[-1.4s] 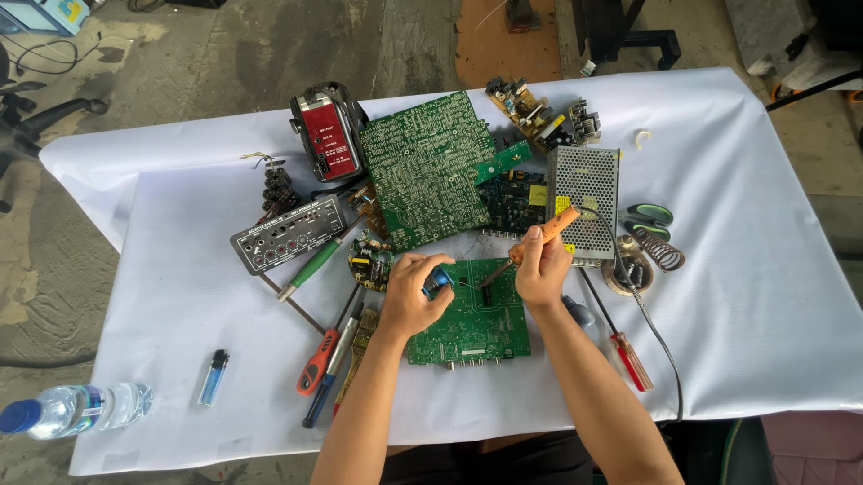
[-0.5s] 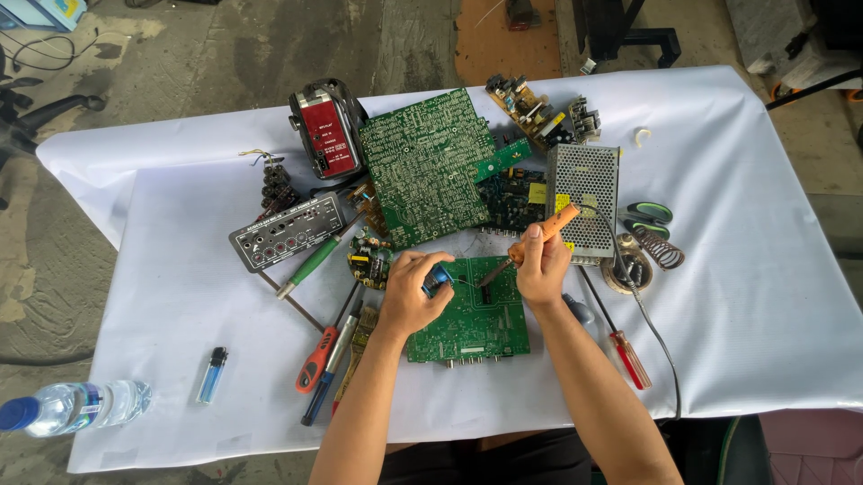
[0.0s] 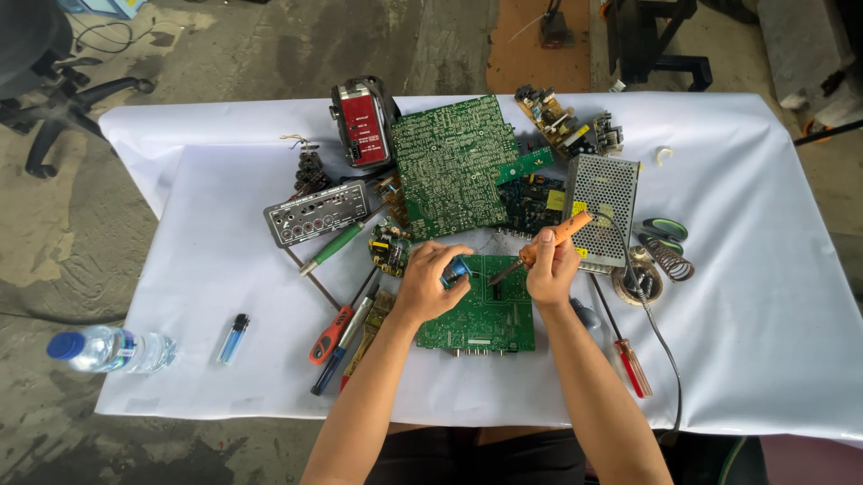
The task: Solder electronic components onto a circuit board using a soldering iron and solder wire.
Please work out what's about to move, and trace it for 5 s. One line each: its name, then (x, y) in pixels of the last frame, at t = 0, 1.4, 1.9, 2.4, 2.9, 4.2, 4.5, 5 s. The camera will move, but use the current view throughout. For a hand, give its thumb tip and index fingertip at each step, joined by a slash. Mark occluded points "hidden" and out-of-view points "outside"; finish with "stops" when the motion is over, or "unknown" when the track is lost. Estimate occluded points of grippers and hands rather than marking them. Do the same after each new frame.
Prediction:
orange soldering iron: (543, 245) (534, 249) (534, 250) (539, 254) (547, 257) (539, 259) stops
blue solder wire spool: (454, 269) (416, 324) (418, 327) (440, 281) (440, 258) (447, 274) stops
left hand: (465, 276)/(473, 251) (427, 323)/(423, 308) (431, 323)/(426, 308) (455, 288)/(455, 268) (450, 268)/(464, 248) (453, 284)/(458, 270) stops
right hand: (551, 233)/(533, 244) (519, 242)/(524, 243) (530, 240)/(528, 243) (536, 244)/(536, 248) (546, 245)/(545, 248) (535, 247)/(534, 251) stops

